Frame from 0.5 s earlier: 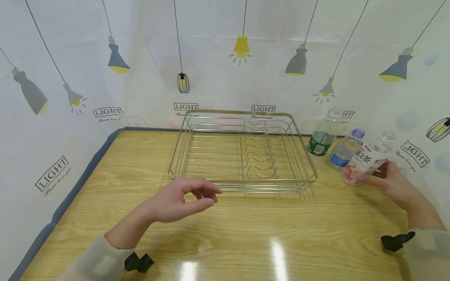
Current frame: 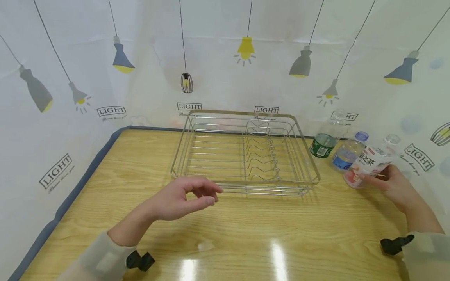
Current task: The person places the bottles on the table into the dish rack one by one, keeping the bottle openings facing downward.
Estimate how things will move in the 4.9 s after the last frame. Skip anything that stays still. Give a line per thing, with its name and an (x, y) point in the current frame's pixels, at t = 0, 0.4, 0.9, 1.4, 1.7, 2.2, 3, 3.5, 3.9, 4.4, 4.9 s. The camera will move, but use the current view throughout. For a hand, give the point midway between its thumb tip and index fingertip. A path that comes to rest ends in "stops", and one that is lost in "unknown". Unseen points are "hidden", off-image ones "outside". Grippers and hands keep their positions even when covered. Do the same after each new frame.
pink and white peach tea bottle: (370, 162) (371, 163) (372, 153) (355, 142) (336, 144) (286, 166) (254, 194) (250, 192) (247, 185) (245, 175) (248, 174)
left hand: (218, 194) (218, 193) (218, 192) (218, 191) (220, 190) (227, 188) (231, 186) (229, 184) (223, 180) (217, 175) (209, 164)
right hand: (356, 165) (357, 165) (362, 155) (348, 151) (336, 153) (294, 172) (264, 193) (262, 191) (263, 185) (270, 178) (274, 176)

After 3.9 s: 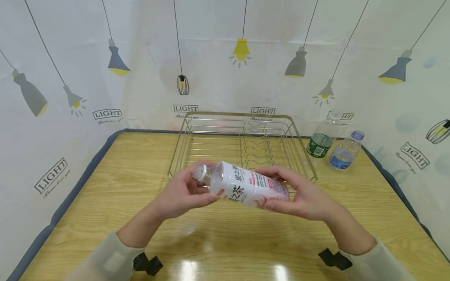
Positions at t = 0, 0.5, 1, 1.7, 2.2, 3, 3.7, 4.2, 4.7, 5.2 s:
pink and white peach tea bottle: (242, 186) (240, 176) (243, 176) (240, 185) (238, 179) (247, 177) (247, 176) (244, 175) (243, 168) (240, 168)
left hand: (220, 181) (213, 176) (205, 165) (220, 185) (220, 182) (229, 189) (237, 187) (238, 189) (237, 183) (236, 183)
right hand: (259, 186) (266, 178) (270, 177) (267, 180) (268, 174) (269, 168) (261, 159) (255, 156) (247, 162) (242, 164)

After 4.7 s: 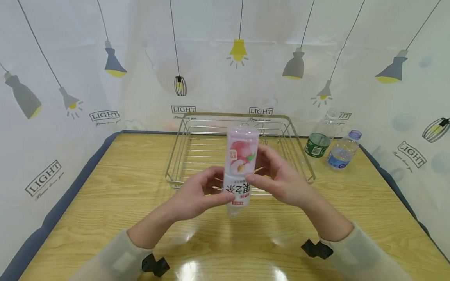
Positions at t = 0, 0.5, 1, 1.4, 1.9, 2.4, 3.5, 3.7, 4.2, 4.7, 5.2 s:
pink and white peach tea bottle: (240, 169) (237, 168) (241, 162) (245, 151) (234, 125) (219, 103) (195, 114) (193, 118) stops
left hand: (235, 183) (234, 183) (220, 179) (185, 170) (175, 169) stops
right hand: (244, 162) (240, 164) (244, 158) (248, 145) (238, 121) (224, 101) (200, 112) (198, 116) (198, 117) (200, 121) (205, 119)

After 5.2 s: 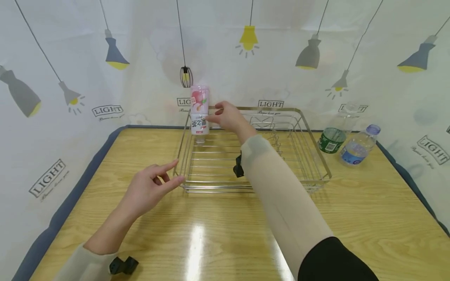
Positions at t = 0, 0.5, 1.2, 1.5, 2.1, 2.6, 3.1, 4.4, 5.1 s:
right hand: (212, 113) (228, 106) (255, 114) (263, 132) (283, 150) (318, 141) (353, 130) (356, 143) (358, 144)

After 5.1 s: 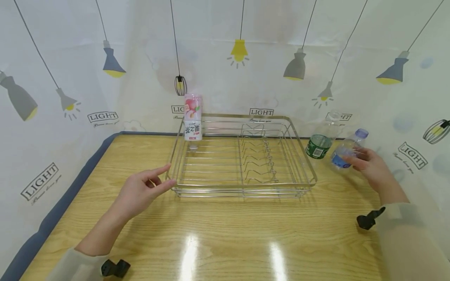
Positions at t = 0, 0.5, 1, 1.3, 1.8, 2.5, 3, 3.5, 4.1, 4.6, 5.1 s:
clear bottle with blue label: (349, 150) (359, 141) (364, 126) (359, 123) (333, 126) (303, 136) (294, 142) (281, 146) (256, 156) (252, 160) (240, 157)
left hand: (177, 172) (178, 172) (177, 172) (177, 172) (177, 172) (177, 172) (177, 172) (186, 168) (240, 150) (246, 152) (232, 149)
right hand: (344, 150) (349, 142) (357, 130) (352, 127) (329, 129) (300, 141) (290, 146) (277, 149) (256, 155) (251, 160) (253, 161)

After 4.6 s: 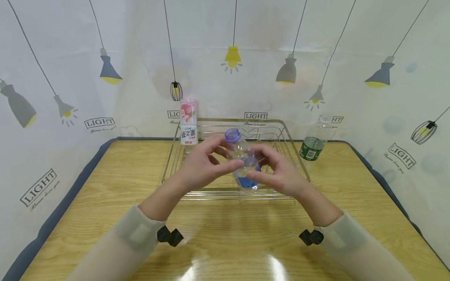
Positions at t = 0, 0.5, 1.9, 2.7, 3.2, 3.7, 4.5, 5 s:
clear bottle with blue label: (243, 159) (232, 156) (235, 163) (237, 156) (238, 154) (239, 156) (241, 154) (242, 150)
left hand: (240, 154) (226, 151) (225, 164) (226, 162) (232, 161) (235, 164) (186, 160) (173, 172)
right hand: (245, 162) (248, 162) (252, 161) (251, 155) (246, 151) (243, 151) (245, 147) (246, 144)

